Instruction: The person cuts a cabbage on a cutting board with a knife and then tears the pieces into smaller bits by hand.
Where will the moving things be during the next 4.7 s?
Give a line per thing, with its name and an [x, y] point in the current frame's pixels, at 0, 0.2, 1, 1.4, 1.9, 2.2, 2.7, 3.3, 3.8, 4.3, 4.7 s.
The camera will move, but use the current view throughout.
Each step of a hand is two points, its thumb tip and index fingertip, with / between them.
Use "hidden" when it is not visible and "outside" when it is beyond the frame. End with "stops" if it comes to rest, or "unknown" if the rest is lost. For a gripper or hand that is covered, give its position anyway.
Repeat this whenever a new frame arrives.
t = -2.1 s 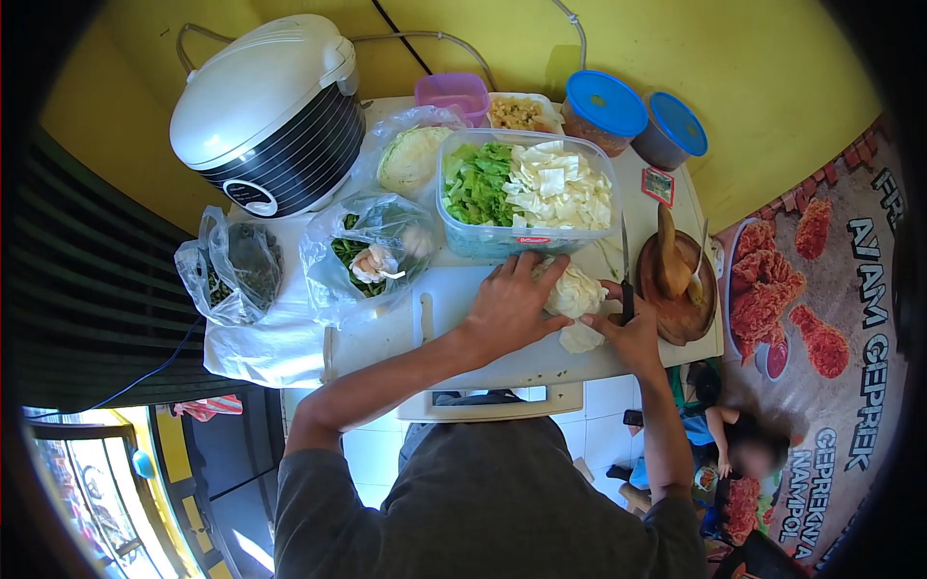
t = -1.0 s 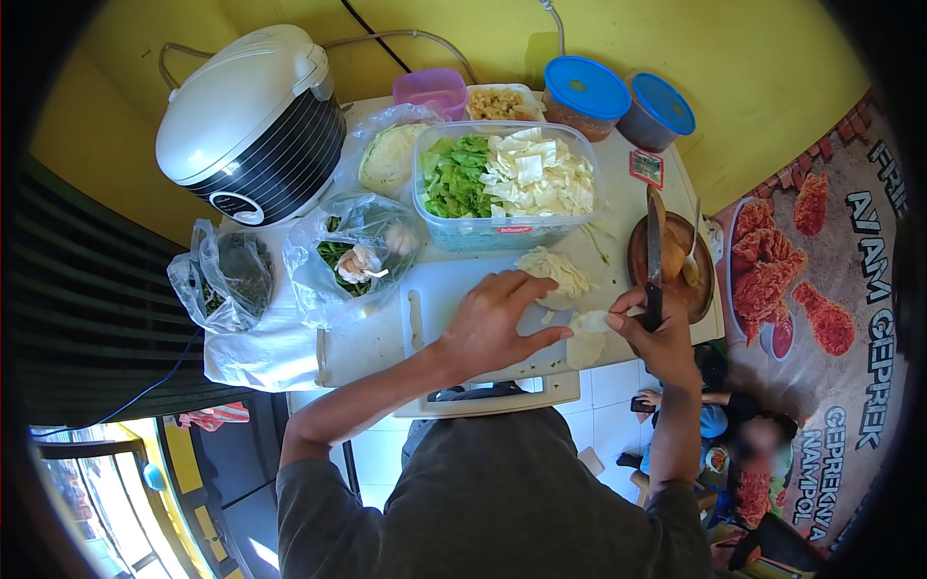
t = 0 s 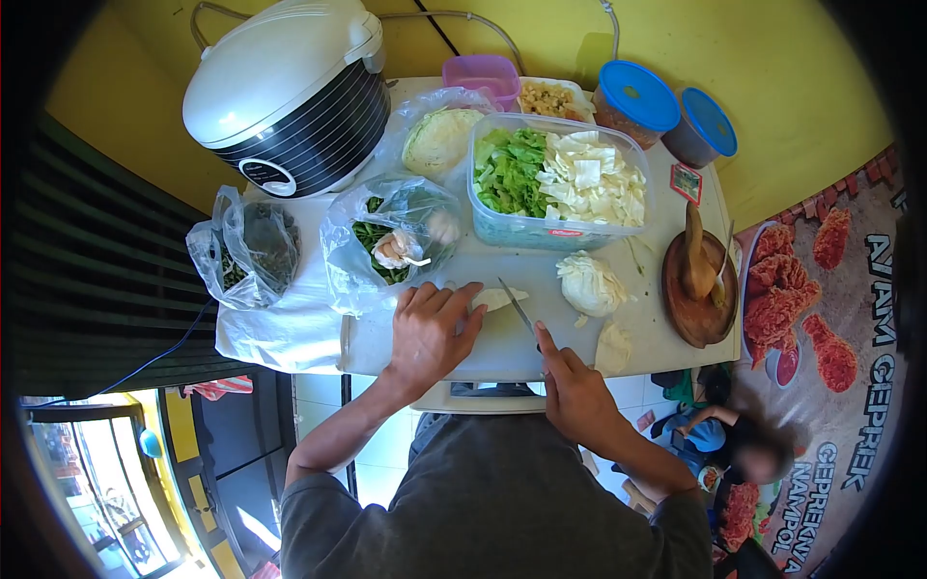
black-handled kitchen knife: [523, 316] [516, 318] [510, 316] [524, 330] [548, 339] [574, 332] [574, 329] [581, 327] [601, 319] [605, 324] [582, 317]
narrow cabbage leaf piece: [495, 298] [495, 293] [497, 295] [499, 298] [515, 296] [519, 296] hidden hidden hidden hidden hidden
broad cabbage leaf piece: [613, 349] [613, 349] [613, 349] [613, 349] [613, 349] [613, 349] [613, 349] [613, 349] [604, 356] [596, 362] [507, 286]
left hand: [477, 310]/[477, 291] [484, 320]/[483, 302] [483, 318]/[481, 305] [483, 322]/[481, 308] [497, 306]/[505, 294] [508, 312]/[510, 304] [553, 282]/[558, 270] [591, 234]/[595, 220] [585, 370]/[605, 354] [585, 355]/[588, 348] [492, 283]/[487, 276]
right hand: [546, 379]/[541, 324] [539, 382]/[533, 327] [543, 375]/[523, 321] [573, 402]/[545, 344] [584, 387]/[567, 342] [599, 377]/[587, 333] [599, 374]/[586, 330] [606, 372]/[592, 330] [636, 357]/[619, 322] [632, 354]/[621, 322] [611, 349]/[605, 321]

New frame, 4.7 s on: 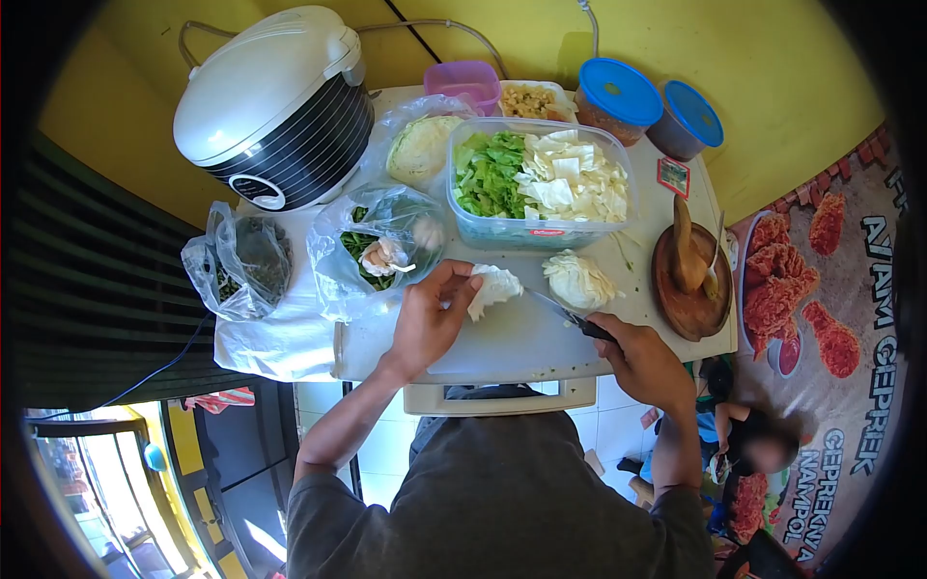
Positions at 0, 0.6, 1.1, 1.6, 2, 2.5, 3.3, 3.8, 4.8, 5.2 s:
black-handled kitchen knife: [569, 316] [545, 325] [531, 322] [516, 316] [508, 307] [533, 327] [517, 330] [514, 322] [526, 335] [547, 326]
broad cabbage leaf piece: [492, 288] [501, 316] [499, 304] [501, 299] [500, 298] [500, 298] [495, 297] [494, 293] [497, 291] [504, 287]
left hand: [477, 285]/[472, 279] [485, 313]/[480, 291] [483, 305]/[480, 285] [480, 305]/[479, 290] [480, 305]/[479, 290] [479, 304]/[475, 281] [474, 319]/[457, 307] [469, 328]/[461, 309] [470, 323]/[465, 298] [490, 309]/[491, 266]
right hand: [601, 346]/[593, 319] [574, 362]/[560, 321] [567, 368]/[551, 329] [554, 374]/[529, 321] [548, 367]/[518, 313] [582, 380]/[558, 343] [552, 383]/[533, 338] [550, 390]/[528, 332] [567, 391]/[546, 345] [576, 381]/[564, 332]

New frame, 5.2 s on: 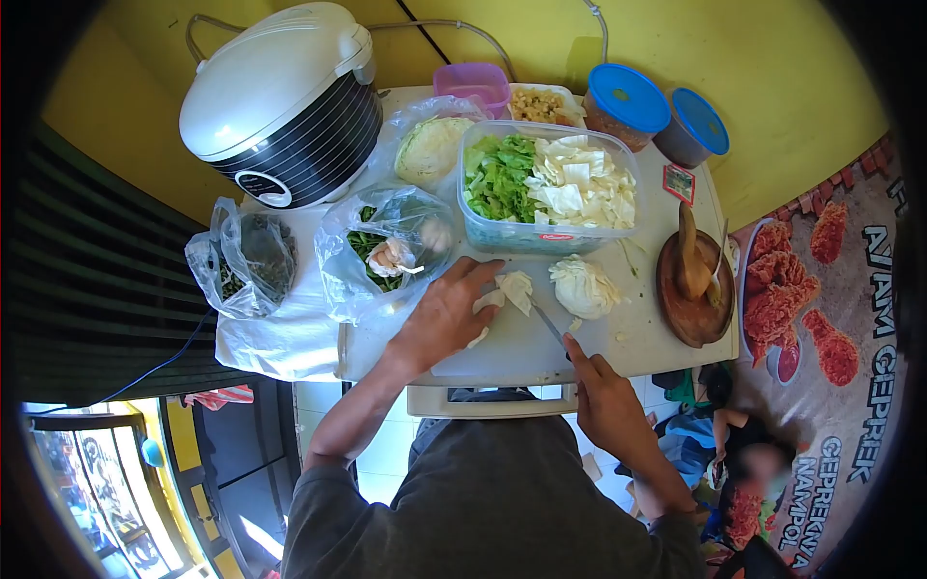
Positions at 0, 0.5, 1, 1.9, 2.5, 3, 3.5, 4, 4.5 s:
black-handled kitchen knife: [553, 330] [551, 322] [547, 317] [556, 336] [566, 318] stops
broad cabbage leaf piece: [511, 291] [518, 290] [521, 293] [521, 292] [528, 292] [525, 305] [573, 176] hidden hidden
left hand: [497, 312]/[499, 269] [510, 311]/[500, 290] [512, 312]/[511, 291] [507, 310]/[508, 277] [517, 302]/[524, 270] [522, 314]/[524, 301] [574, 219]/[575, 189] [549, 226]/[548, 197] [468, 320]/[470, 304]
right hand: [581, 385]/[570, 337] [577, 384]/[568, 329] [570, 385]/[563, 323] [592, 401]/[577, 347] [589, 370]/[579, 325] [584, 360]/[577, 315] stops

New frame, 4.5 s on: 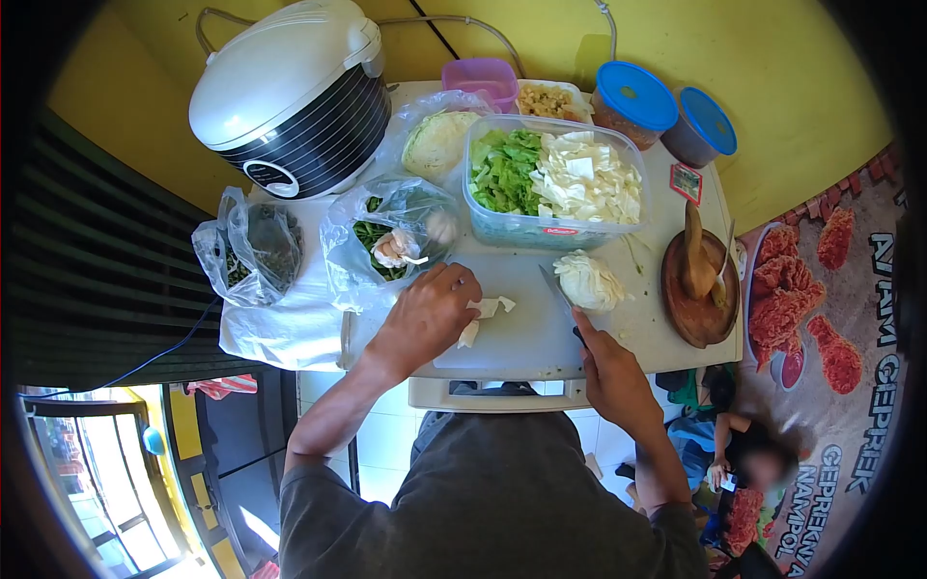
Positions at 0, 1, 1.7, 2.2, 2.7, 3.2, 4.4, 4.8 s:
black-handled kitchen knife: [566, 307] [572, 314] [552, 313] [550, 307] [553, 312] [572, 278] [561, 297] [568, 296]
small folded cabbage piece: [468, 334] [468, 334] [497, 317] [531, 316] [529, 315] [509, 312] [533, 317] [536, 322]
left hand: [471, 313]/[474, 296] [600, 218]/[596, 207] [497, 333]/[500, 302] [516, 328]/[526, 302] [526, 329]/[530, 302] [509, 316]/[517, 288] [521, 331]/[531, 306] [519, 333]/[522, 319]
right hand: [587, 359]/[579, 311] [586, 359]/[579, 309] [568, 349]/[570, 324] [530, 335]/[543, 314] [533, 330]/[539, 317] [549, 313]/[549, 316] [528, 335]/[537, 310] [530, 334]/[544, 325]

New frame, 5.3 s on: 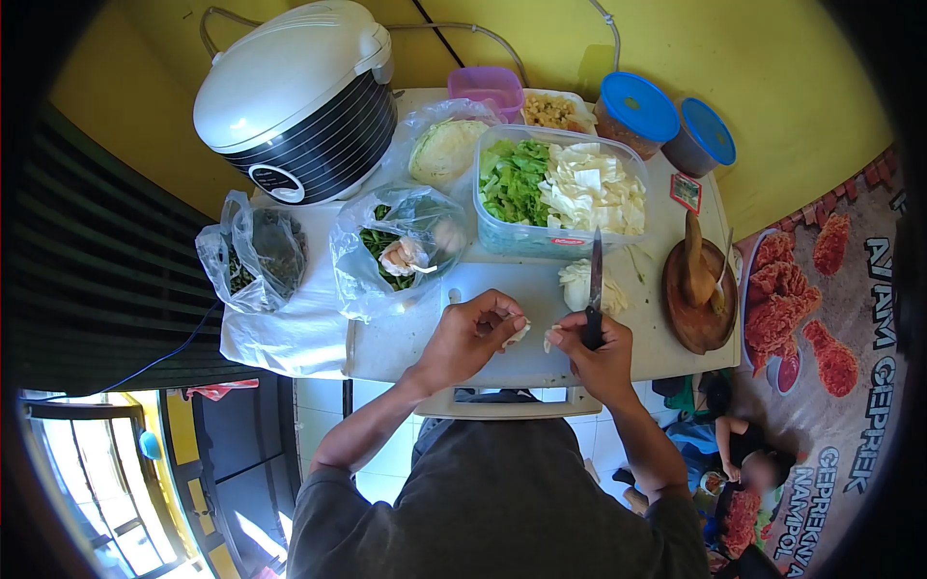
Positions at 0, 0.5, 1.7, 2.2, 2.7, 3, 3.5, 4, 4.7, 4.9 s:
black-handled kitchen knife: [595, 294] [579, 301] [646, 312] [639, 299] [630, 312] [604, 317] [602, 305] [627, 298] stops
pale cabbage chunk: [592, 288] [592, 288] [592, 288] [598, 295] [568, 313] [562, 312] [556, 327] [536, 304] stops
left hand: [520, 326]/[519, 320] [523, 338]/[524, 321] [599, 253]/[609, 227] [568, 309]/[590, 285] [551, 335]/[531, 288] [555, 339]/[527, 284] [548, 359]/[558, 301] [545, 334]/[523, 283] [520, 297]/[523, 276] [509, 302]/[522, 283]
right hand: [548, 336]/[556, 328] [550, 325]/[550, 330] [611, 330]/[600, 339] [603, 316]/[629, 288] [576, 337]/[601, 318] [575, 333]/[587, 306] [606, 337]/[612, 304] [626, 325]/[635, 295] [532, 353]/[552, 292] [531, 351]/[553, 289]

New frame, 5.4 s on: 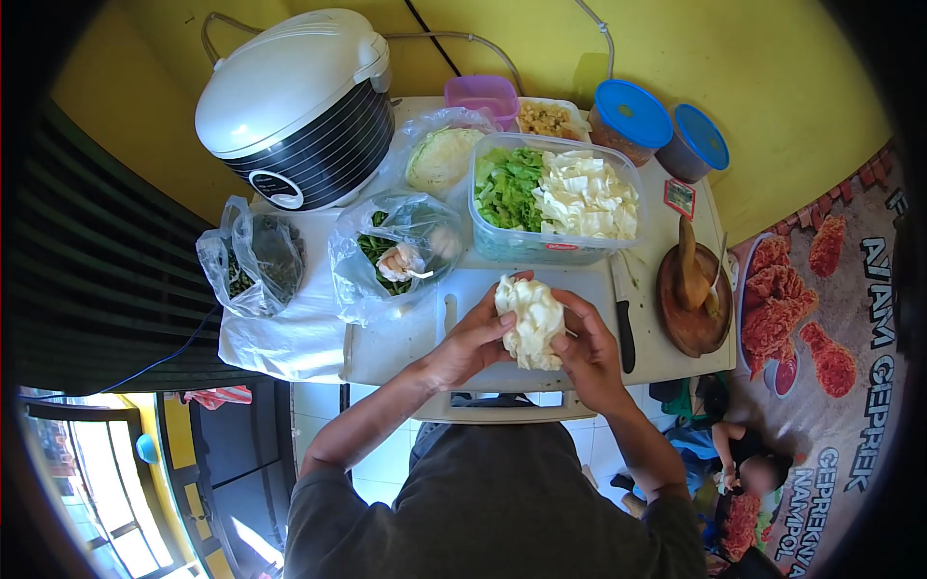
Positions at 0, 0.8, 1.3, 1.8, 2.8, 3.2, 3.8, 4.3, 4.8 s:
black-handled kitchen knife: [621, 303] [621, 303] [621, 303] [621, 303] [621, 303] [621, 303] [621, 303] [626, 304] [587, 324]
pale cabbage chunk: [530, 321] [506, 316] [516, 316] [515, 311] [526, 322] [543, 321] [536, 321] [508, 296] [512, 294]
left hand: [507, 302]/[524, 279] [500, 319]/[512, 271] [498, 316]/[523, 281] [503, 340]/[509, 269] [501, 336]/[510, 261] [536, 352]/[525, 275] [522, 345]/[529, 292] [501, 323]/[492, 273] [503, 326]/[490, 277]
right hand: [548, 343]/[549, 293] [541, 349]/[545, 321] [555, 335]/[550, 321] [545, 338]/[549, 326] [539, 343]/[543, 295] [576, 308]/[548, 286] [585, 298]/[560, 308] [632, 334]/[639, 306] [588, 350]/[592, 340]

